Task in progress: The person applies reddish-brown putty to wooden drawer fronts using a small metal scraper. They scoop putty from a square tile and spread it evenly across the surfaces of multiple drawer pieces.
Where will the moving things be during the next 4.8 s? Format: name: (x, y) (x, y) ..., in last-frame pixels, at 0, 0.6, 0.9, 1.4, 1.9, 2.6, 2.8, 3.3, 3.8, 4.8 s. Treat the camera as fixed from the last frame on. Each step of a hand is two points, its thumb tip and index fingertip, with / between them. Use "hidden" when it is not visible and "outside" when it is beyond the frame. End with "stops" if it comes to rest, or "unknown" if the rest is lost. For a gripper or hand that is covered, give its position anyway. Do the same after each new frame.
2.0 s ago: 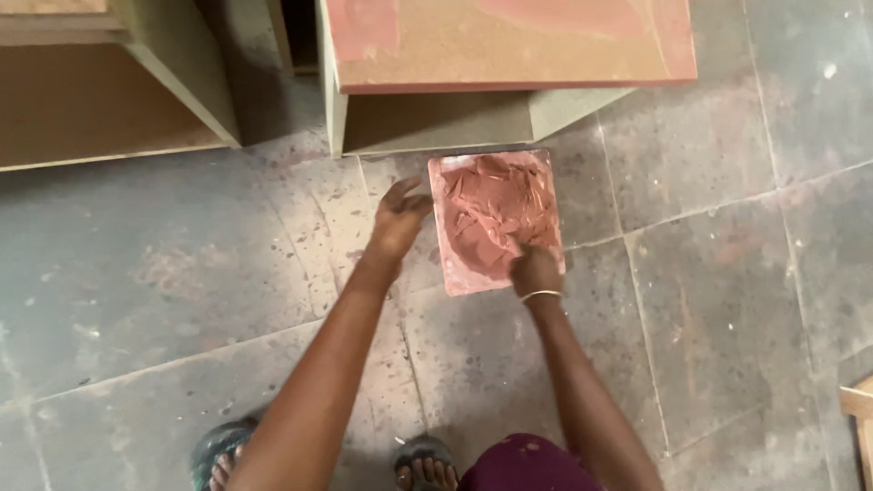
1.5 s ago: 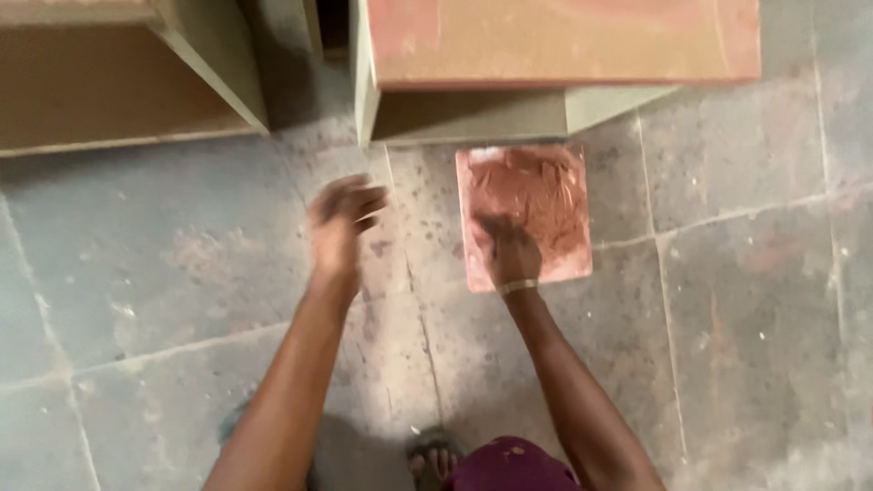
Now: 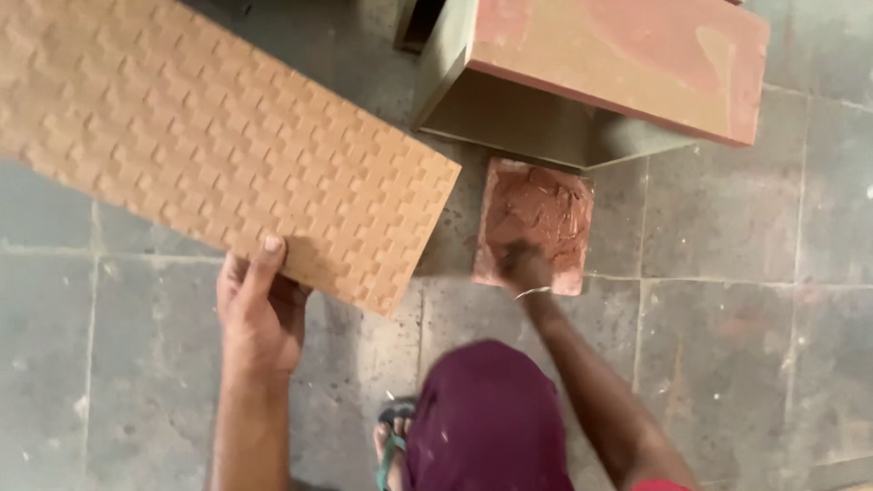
small metal putty scraper: (505, 251) (514, 244) (521, 252) (629, 181) (639, 315) hidden hidden outside outside outside
wooden drawer with woven-textured front: (205, 143) (222, 135) (204, 144) (219, 228) stops
left hand: (275, 245)/(275, 224) (314, 208)/(318, 195) (347, 236)/(350, 215) (458, 438)/(475, 376) outside outside outside outside outside outside
right hand: (503, 252)/(505, 249) (507, 249)/(512, 240) (525, 244)/(524, 234) (642, 189)/(645, 143) (662, 335)/(635, 255) unknown

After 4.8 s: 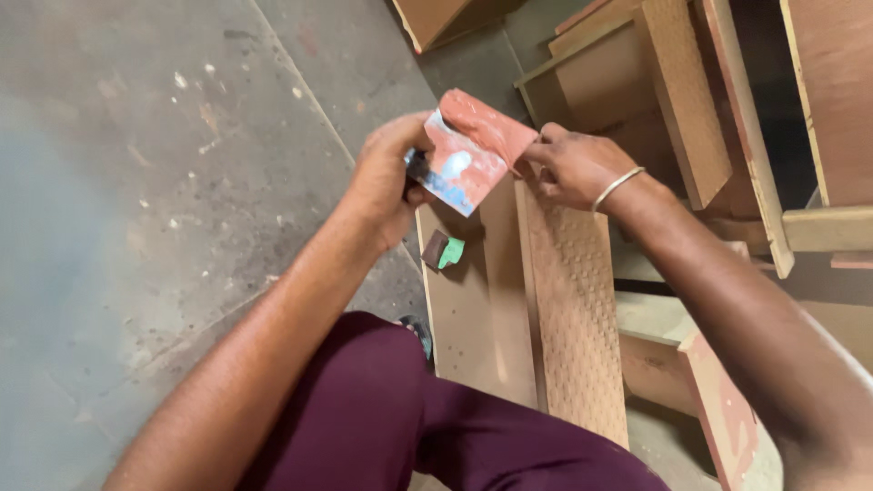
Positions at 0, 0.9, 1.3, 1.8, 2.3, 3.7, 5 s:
small metal putty scraper: (471, 151) (463, 154) (466, 151) (453, 143) (554, 177) (475, 274) (513, 239)
left hand: (427, 136)/(446, 127) (421, 141)/(443, 132) (425, 140)/(446, 135) (414, 135)/(438, 127) (515, 148)/(527, 148) (467, 240)/(474, 240) (490, 210)/(510, 214)
right hand: (549, 178)/(520, 156) (550, 184)/(522, 158) (581, 196)/(531, 160) (602, 314)/(555, 267) (584, 323)/(538, 283) (577, 412)/(555, 359) (595, 397)/(536, 352)

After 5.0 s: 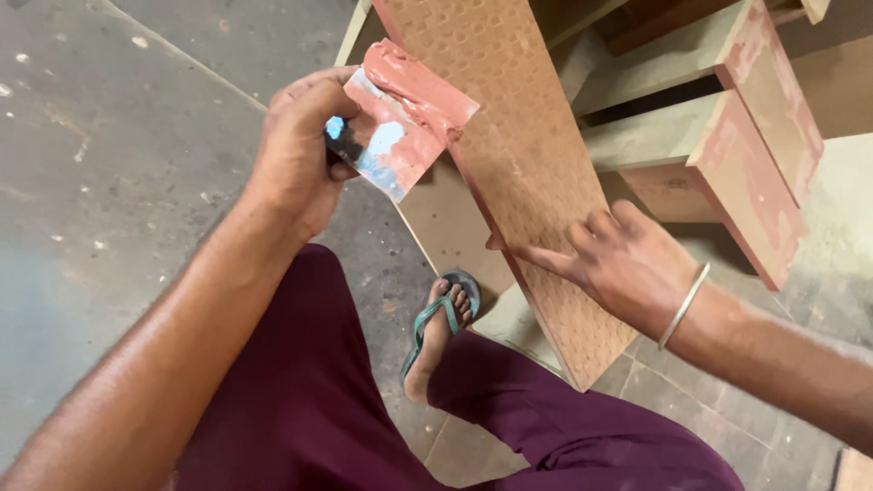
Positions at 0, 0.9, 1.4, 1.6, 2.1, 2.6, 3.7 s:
small metal putty scraper: (402, 120) (469, 161) (516, 200) (510, 197) (645, 421) (677, 389) (695, 353)
left hand: (353, 98)/(384, 89) (438, 131)/(473, 118) (488, 163)/(513, 161) (485, 160)/(510, 156) (642, 372)/(683, 392) (687, 345)/(699, 361) (695, 313)/(703, 328)
right hand: (578, 253)/(498, 230) (632, 420)/(569, 391) (598, 379)/(539, 351) (635, 415)/(574, 379) outside/(734, 419) (669, 455)/(685, 390) (688, 369)/(786, 334)

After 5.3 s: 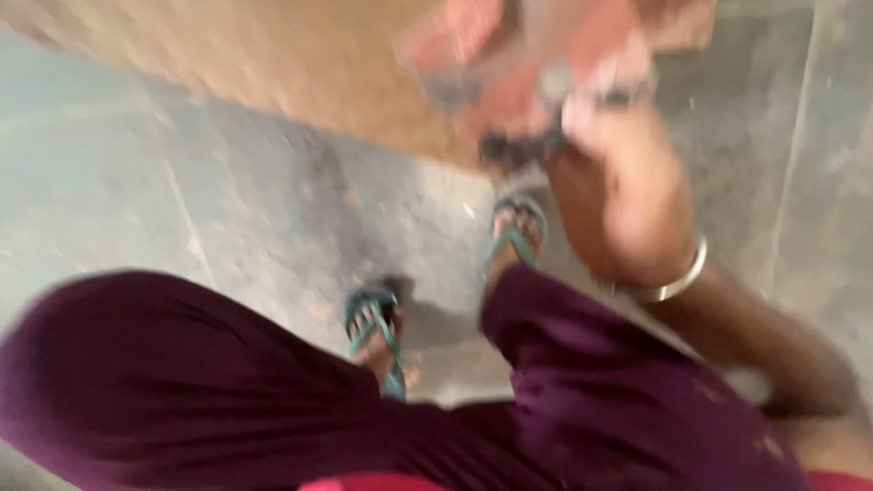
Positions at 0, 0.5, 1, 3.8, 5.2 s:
small metal putty scraper: (525, 68) outside outside (454, 125) (670, 100)
wooden drawer with woven-textured front: hidden hidden outside hidden (202, 12)

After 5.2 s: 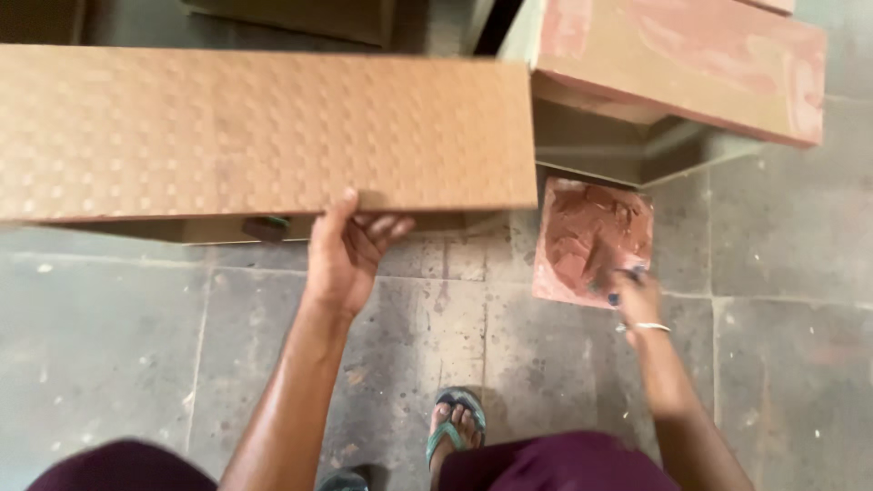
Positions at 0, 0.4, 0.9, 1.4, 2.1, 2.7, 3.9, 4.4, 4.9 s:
small metal putty scraper: (622, 270) (646, 252) (462, 324) (461, 365) (414, 281) (393, 286) (387, 290) (388, 295) (379, 298)
wooden drawer with woven-textured front: (252, 143) (242, 226) (215, 289) stops
left hand: (350, 195)/(369, 209) (310, 304)/(331, 308) (449, 408)/(452, 380) (391, 372)/(417, 322) (357, 305)/(372, 255) (337, 304)/(355, 258) (334, 308)/(358, 265) (335, 312)/(360, 269) (330, 322)/(363, 277)
right hand: (614, 272)/(615, 271) (668, 271)/(667, 252) (524, 357)/(507, 331) (559, 404)/(516, 407) (525, 419)/(482, 399) (540, 365)/(504, 348) (567, 320)/(531, 301) (556, 327)/(527, 306) (567, 329)/(533, 314)

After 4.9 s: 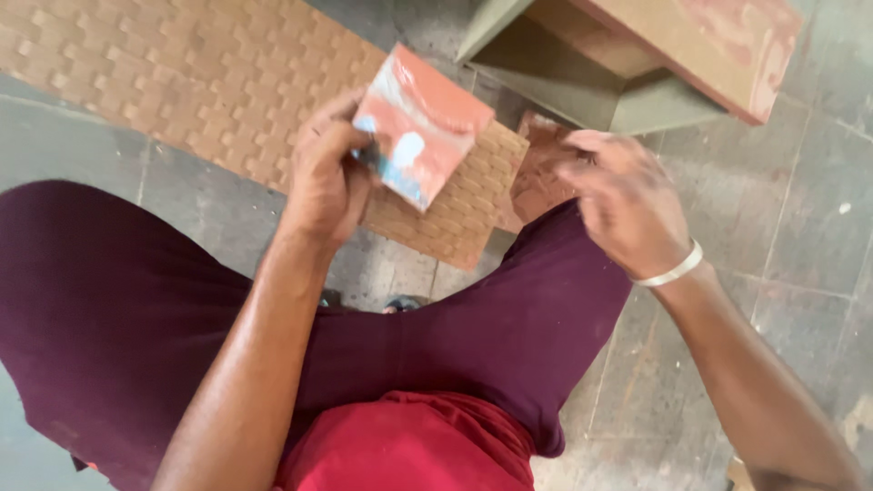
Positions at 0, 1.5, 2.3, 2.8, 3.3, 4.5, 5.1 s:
small metal putty scraper: (420, 127) (24, 106) outside (8, 67) (326, 185) (296, 111) (301, 97)
left hand: (368, 140)/(406, 103) outside outside outside (251, 175)/(295, 128) (219, 120)/(249, 60) (220, 109)/(252, 49)
right hand: (583, 188)/(558, 169) (265, 116)/(223, 108) (283, 69)/(244, 54) (302, 58)/(241, 46) (393, 134)/(286, 122) (428, 214)/(392, 202) (480, 176)/(435, 149)

